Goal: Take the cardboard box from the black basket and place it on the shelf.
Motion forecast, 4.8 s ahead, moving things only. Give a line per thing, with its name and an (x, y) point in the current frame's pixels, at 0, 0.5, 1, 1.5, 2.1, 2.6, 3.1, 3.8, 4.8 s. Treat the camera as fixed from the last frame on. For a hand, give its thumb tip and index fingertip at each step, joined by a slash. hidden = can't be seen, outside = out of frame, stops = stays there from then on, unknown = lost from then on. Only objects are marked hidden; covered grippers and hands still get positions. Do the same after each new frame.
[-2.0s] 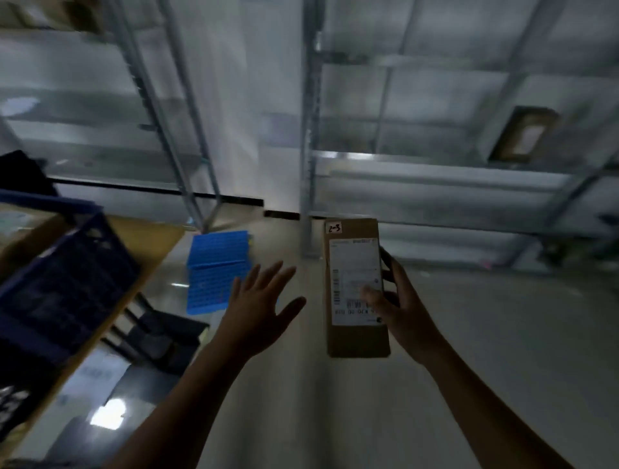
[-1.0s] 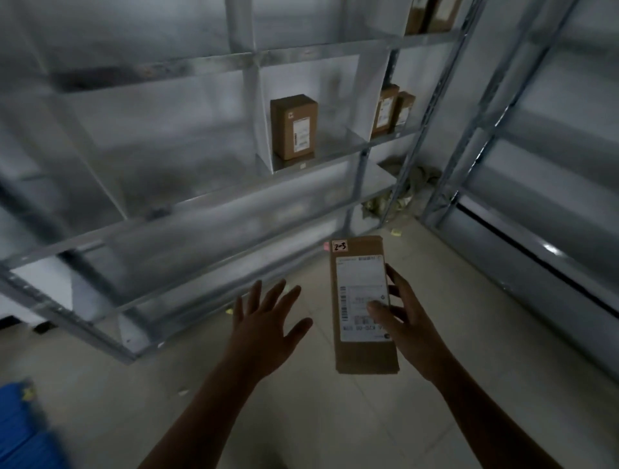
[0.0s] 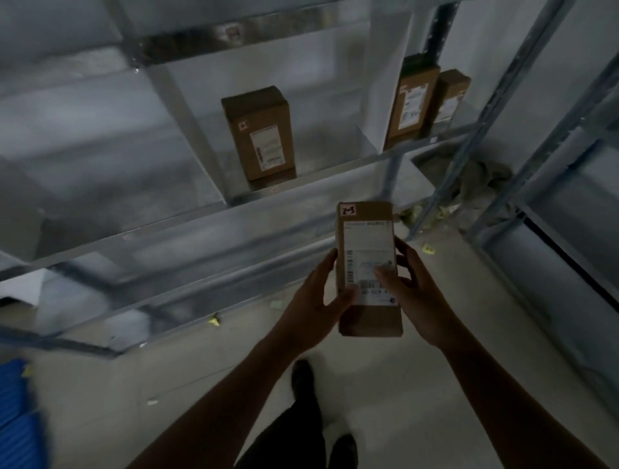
narrow cardboard box with white label: (368, 269) (328, 145) (334, 104) (323, 107) (332, 97) hidden hidden hidden hidden
left hand: (355, 279)/(339, 241) (333, 172)/(309, 140) (334, 144)/(309, 121) (324, 143)/(301, 128) (317, 176)/(292, 163) outside outside unknown
right hand: (374, 265)/(383, 233) (337, 155)/(346, 130) (339, 127)/(344, 98) (333, 136)/(334, 110) (332, 163)/(321, 152) (212, 434)/(170, 402) outside unknown

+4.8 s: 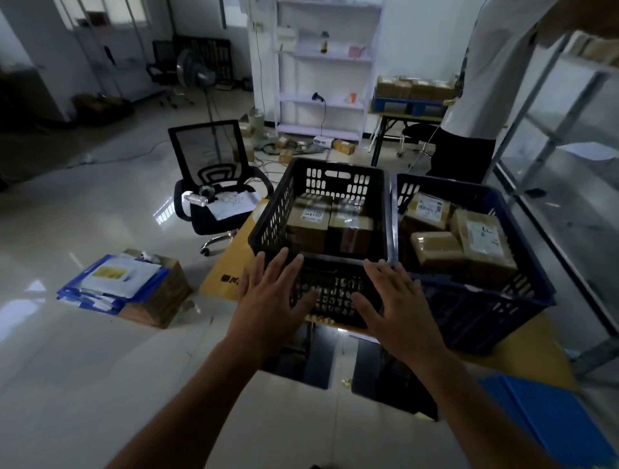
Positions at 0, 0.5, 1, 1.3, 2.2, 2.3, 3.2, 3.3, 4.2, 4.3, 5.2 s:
cardboard box with white and red tape: (351, 224) (351, 224) (351, 224) (351, 224) (345, 245) (345, 245) (359, 163) (362, 158) (456, 217) (547, 310) hidden
left hand: (314, 288)/(299, 249) (340, 216)/(331, 198) (352, 215)/(348, 202) (355, 224)/(351, 212) (342, 251)/(329, 245) (340, 252)/(331, 245) (348, 178)/(340, 163) (350, 176)/(344, 157) (418, 253)/(440, 181) (468, 328)/(506, 227) unknown
right hand: (359, 289)/(369, 255) (367, 219)/(376, 204) (359, 205)/(370, 196) (360, 204)/(372, 196) (365, 215)/(377, 203) (365, 216)/(377, 203) (369, 175)/(392, 159) (370, 172)/(394, 155) (459, 265)/(559, 263) (528, 369)/outside unknown

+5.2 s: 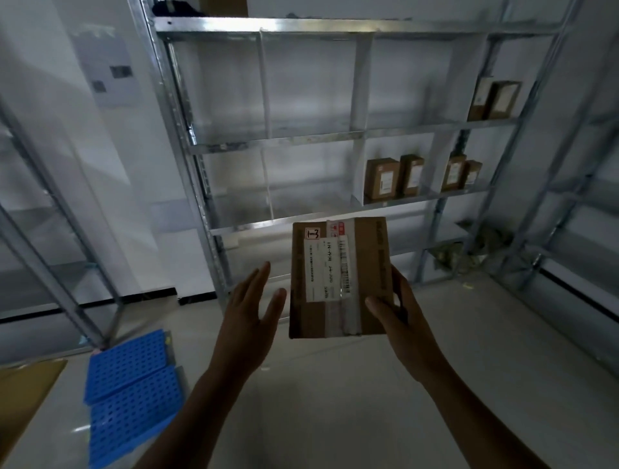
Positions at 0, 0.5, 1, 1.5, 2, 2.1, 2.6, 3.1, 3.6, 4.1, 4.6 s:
cardboard box with white and red tape: (340, 278) (328, 209) (368, 200) (427, 172) (424, 134) (421, 120) (408, 92) (399, 97) (396, 101) (409, 97) hidden
left hand: (280, 290)/(265, 260) (285, 227)/(278, 207) (331, 213)/(323, 199) (395, 179)/(384, 169) (415, 146)/(411, 131) (414, 134)/(409, 118) (402, 109)/(396, 91) (394, 115)/(380, 102) (391, 119)/(377, 109) (394, 142)/(380, 133) (383, 221)/(357, 219)
right hand: (367, 296)/(378, 259) (347, 224)/(352, 200) (385, 211)/(394, 194) (440, 182)/(445, 169) (433, 145)/(438, 135) (431, 132)/(436, 122) (416, 102)/(422, 90) (401, 110)/(407, 92) (399, 117)/(403, 103) (400, 137)/(392, 129) (381, 213)/(359, 202)

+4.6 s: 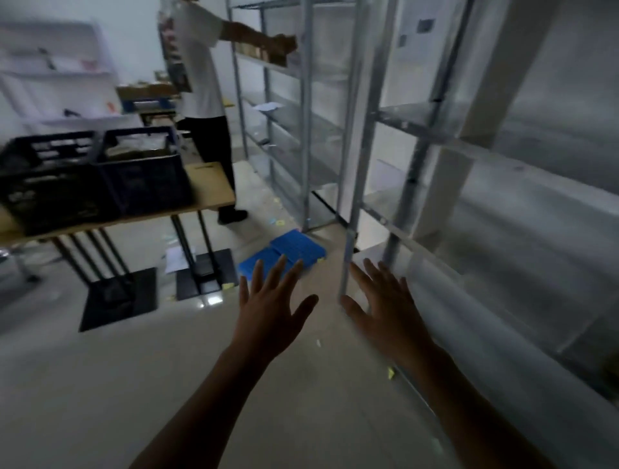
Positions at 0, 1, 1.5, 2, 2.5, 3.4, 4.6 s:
cardboard box marked 5082: hidden (46, 172) (46, 172) (46, 172) (46, 172) (66, 175) (16, 127)
left hand: (306, 298)/(290, 260) (72, 255)/(49, 244) (1, 206)/outside outside (39, 162)/(29, 156) (62, 177)/(59, 172) (7, 135)/(5, 132)
right hand: (334, 295)/(343, 259) (106, 242)/(115, 229) (32, 195)/(47, 186) (22, 159)/(35, 150) (53, 146)/(60, 140) (65, 174)/(83, 172) (17, 132)/(36, 121)

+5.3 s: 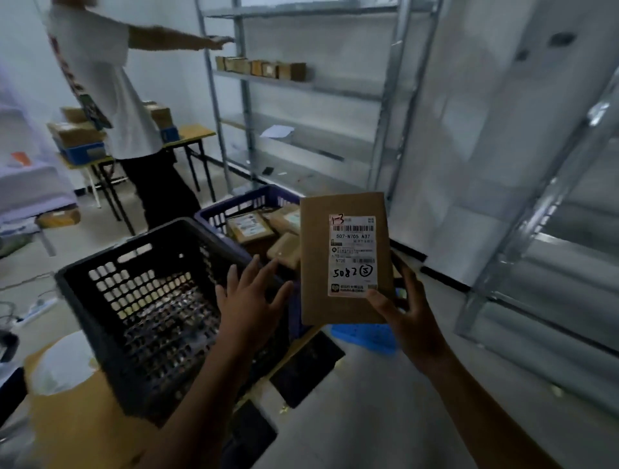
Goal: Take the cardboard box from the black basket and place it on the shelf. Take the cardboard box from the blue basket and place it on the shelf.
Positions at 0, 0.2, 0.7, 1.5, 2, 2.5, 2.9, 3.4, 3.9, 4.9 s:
cardboard box marked 5082: (346, 258) (501, 290) outside outside outside outside outside outside outside hidden
left hand: (288, 282)/(273, 258) (415, 301)/(391, 267) outside outside outside outside outside outside outside outside
right hand: (372, 291)/(390, 250) (531, 332)/(552, 290) outside outside outside unknown

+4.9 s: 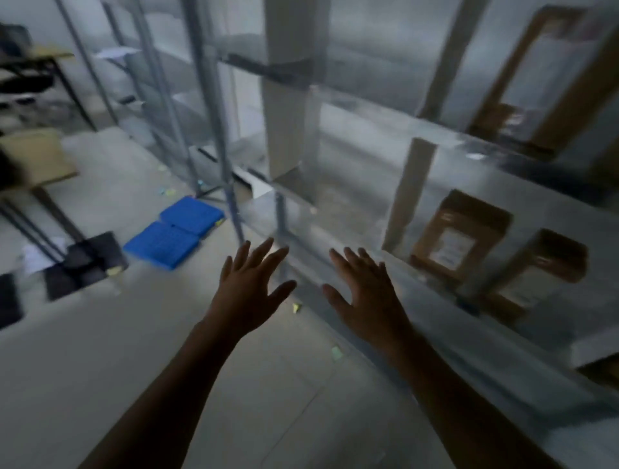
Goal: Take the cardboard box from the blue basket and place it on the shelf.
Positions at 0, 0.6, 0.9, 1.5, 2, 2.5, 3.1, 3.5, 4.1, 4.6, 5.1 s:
left hand: (286, 283)/(277, 245) (44, 353)/(24, 332) outside outside outside outside outside outside outside outside outside
right hand: (317, 284)/(325, 248) (80, 334)/(101, 302) (39, 279)/(54, 258) outside outside outside outside outside outside outside outside

